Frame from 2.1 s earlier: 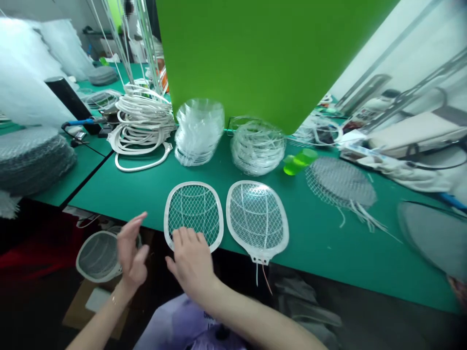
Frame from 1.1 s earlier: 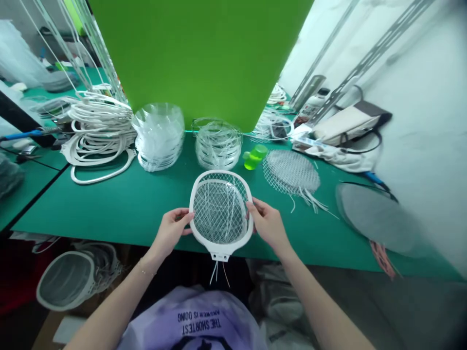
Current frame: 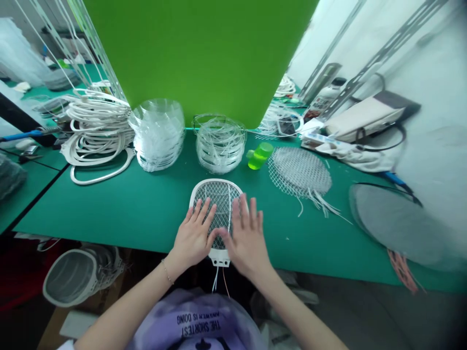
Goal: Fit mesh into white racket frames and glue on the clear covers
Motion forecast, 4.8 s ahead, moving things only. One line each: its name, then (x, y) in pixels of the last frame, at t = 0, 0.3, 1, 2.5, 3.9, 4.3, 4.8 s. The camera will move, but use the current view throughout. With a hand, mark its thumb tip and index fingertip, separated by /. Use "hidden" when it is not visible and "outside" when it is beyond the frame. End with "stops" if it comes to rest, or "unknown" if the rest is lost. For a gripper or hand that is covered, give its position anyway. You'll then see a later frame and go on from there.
green glue bottle: (259, 156) (259, 156) (259, 156) (259, 156) (240, 176) (205, 172) (182, 209)
left hand: (217, 228)/(216, 205) (219, 228)/(217, 205) (226, 209)/(217, 179) (228, 233)/(230, 209) (247, 257)/(230, 212) (248, 256)/(247, 224) (246, 252)/(245, 221)
right hand: (224, 223)/(237, 197) (226, 205)/(239, 182) (223, 192)/(226, 181) (230, 205)/(240, 181) (236, 167)/(246, 163) (192, 169)/(199, 161) (169, 209)/(170, 197)

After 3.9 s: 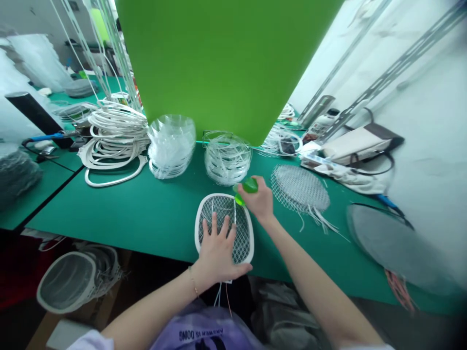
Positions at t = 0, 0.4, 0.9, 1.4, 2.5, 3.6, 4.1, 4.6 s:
white racket half with mesh and clear cover: (224, 231) (224, 234) (224, 228) (222, 231) (214, 265) (98, 277) (21, 317) hidden
white racket half with layered mesh and red wire: (224, 234) (224, 237) (225, 230) (222, 234) (214, 268) (98, 279) (22, 318) hidden
green glue bottle: (246, 191) (214, 184) (191, 218) (253, 189) (267, 175) stops
left hand: (254, 269)/(236, 224) (255, 268)/(254, 237) (252, 264)/(251, 234) (239, 256)/(238, 234) (160, 273)/(171, 263) (91, 326)/(92, 319) (43, 313)/(49, 309) unknown
right hand: (244, 182)/(253, 179) (203, 180)/(210, 174) (183, 217)/(183, 205) (243, 181)/(252, 177) unknown

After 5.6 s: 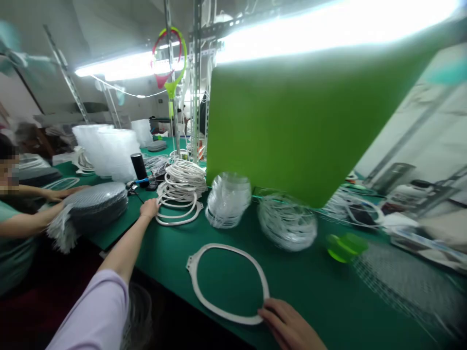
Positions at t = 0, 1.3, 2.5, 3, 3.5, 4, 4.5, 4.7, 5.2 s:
white racket frame: (229, 283) outside outside stops
oval wire mesh with white lead: hidden hidden hidden (415, 282) (450, 285) outside (291, 304) (279, 302) (268, 301)
left hand: (164, 197)/(160, 194) outside/(257, 339) unknown
right hand: (271, 320)/(255, 311) outside (393, 282)/(432, 287) (379, 289)/(389, 281) outside outside (446, 333)/(459, 349) (458, 317)/outside (437, 285)/outside

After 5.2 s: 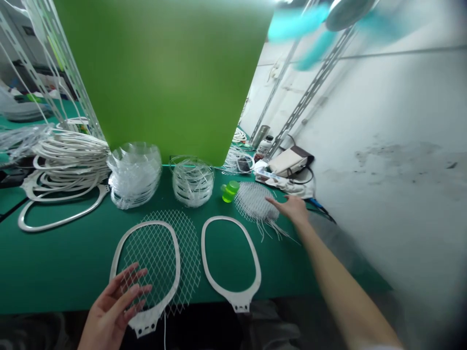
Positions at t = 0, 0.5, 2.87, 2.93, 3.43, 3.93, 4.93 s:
oval wire mesh with white lead: (161, 262) (157, 267) (135, 269) (134, 268) (134, 268) (133, 269) (152, 260)
oval wire mesh with white lead: hidden hidden (286, 187) (271, 195) (301, 185) (330, 193) (226, 256)
left hand: (138, 284)/(133, 268) (136, 284)/(133, 270) (105, 299)/(103, 278) (106, 298)/(102, 278) (105, 297)/(102, 277) (102, 297)/(99, 278) (109, 285)/(107, 268)

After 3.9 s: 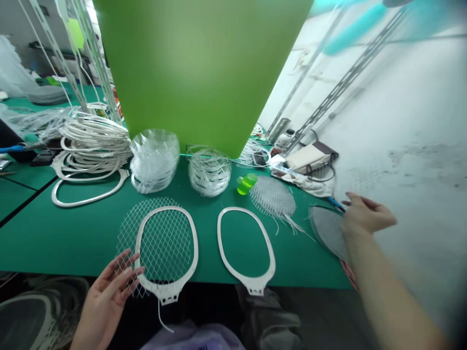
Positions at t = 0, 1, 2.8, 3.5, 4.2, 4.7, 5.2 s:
white racket frame: (246, 248) (246, 248) (246, 248) (223, 248) (220, 250) (220, 249) (225, 248)
oval wire mesh with white lead: (155, 247) (173, 241) (150, 235) stops
oval wire mesh with white lead: (359, 189) (248, 242) (252, 239) (232, 246) (220, 244) (220, 245) (225, 246)
left hand: (132, 268)/(127, 252) (139, 258)/(133, 244) (223, 289)/(230, 275) (201, 277)/(204, 273) (212, 285)/(195, 239) (214, 289)/(209, 258) (219, 270)/(204, 225)
right hand: (344, 190)/(346, 192) (187, 251)/(189, 256) (270, 236)/(274, 238) (255, 244)/(256, 241) (241, 242)/(243, 240) (246, 240)/(248, 236) (223, 203)/(223, 193)

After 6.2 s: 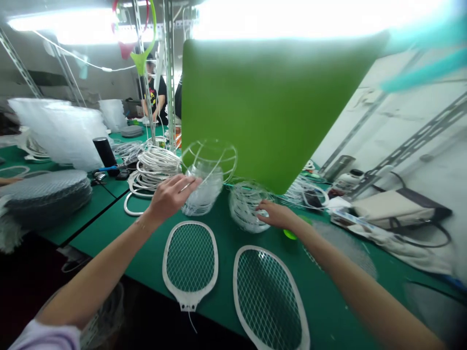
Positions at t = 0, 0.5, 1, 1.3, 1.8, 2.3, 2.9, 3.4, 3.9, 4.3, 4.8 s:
clear ribbed plastic cover: (209, 162) (172, 245) (182, 254) (196, 264) (192, 255) stops
clear ribbed plastic cover: (250, 202) (266, 192) (266, 246) (266, 294) stops
left hand: (188, 188)/(200, 184) (161, 284)/(177, 280) (177, 289)/(189, 282) (187, 303)/(197, 293) (193, 232)/(191, 228) (193, 238)/(192, 231) (193, 241)/(193, 232) (195, 250)/(194, 230) (182, 295)/(195, 241) stops
right hand: (259, 215)/(256, 211) (277, 214)/(267, 203) unknown

